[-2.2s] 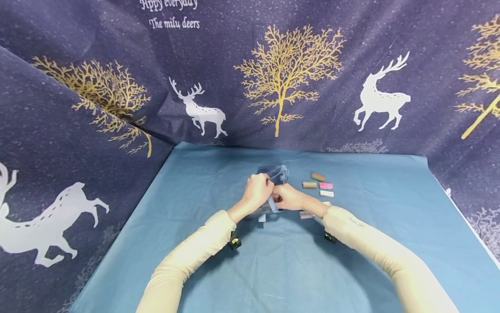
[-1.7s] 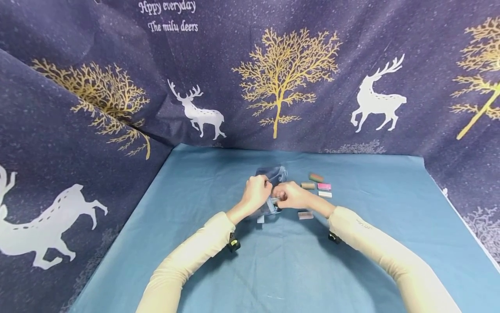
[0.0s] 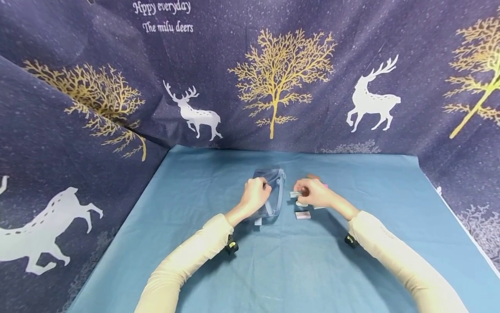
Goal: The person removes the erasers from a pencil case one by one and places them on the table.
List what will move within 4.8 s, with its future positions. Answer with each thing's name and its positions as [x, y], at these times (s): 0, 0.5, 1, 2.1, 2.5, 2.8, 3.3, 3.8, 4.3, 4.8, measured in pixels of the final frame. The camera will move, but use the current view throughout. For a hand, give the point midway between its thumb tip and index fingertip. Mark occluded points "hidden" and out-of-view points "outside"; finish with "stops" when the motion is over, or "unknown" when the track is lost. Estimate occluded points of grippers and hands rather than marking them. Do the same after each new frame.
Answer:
pale blue-green eraser: [295, 194] [302, 196] [309, 197] [324, 198] [330, 204] stops
right hand: [297, 196] [303, 197] [312, 199] [325, 200] [332, 205] [334, 207] [333, 200] [317, 194] [298, 193] [280, 199]

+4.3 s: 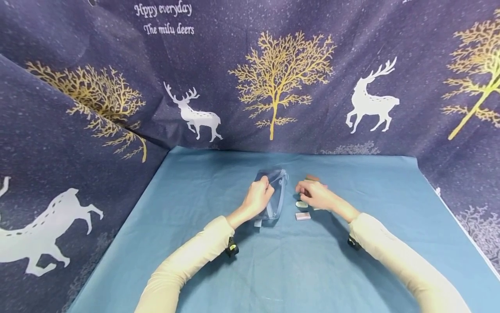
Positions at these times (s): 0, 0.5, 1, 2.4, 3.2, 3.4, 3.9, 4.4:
white eraser in a printed sleeve: hidden [253, 215] hidden hidden hidden hidden [280, 205] [285, 200]
right hand: [298, 194] [280, 200] [276, 208] [263, 206] [269, 207] [275, 209] [280, 208] [287, 201]

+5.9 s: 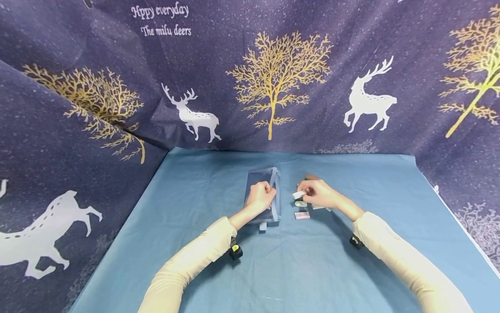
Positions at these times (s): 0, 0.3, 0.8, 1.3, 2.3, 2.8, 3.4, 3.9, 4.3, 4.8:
white eraser in a printed sleeve: [298, 194] [302, 194] [310, 194] [313, 193] [320, 190] [325, 189] [333, 188] stops
right hand: [300, 195] [303, 195] [312, 195] [314, 195] [321, 192] [326, 191] [334, 190] [338, 191] stops

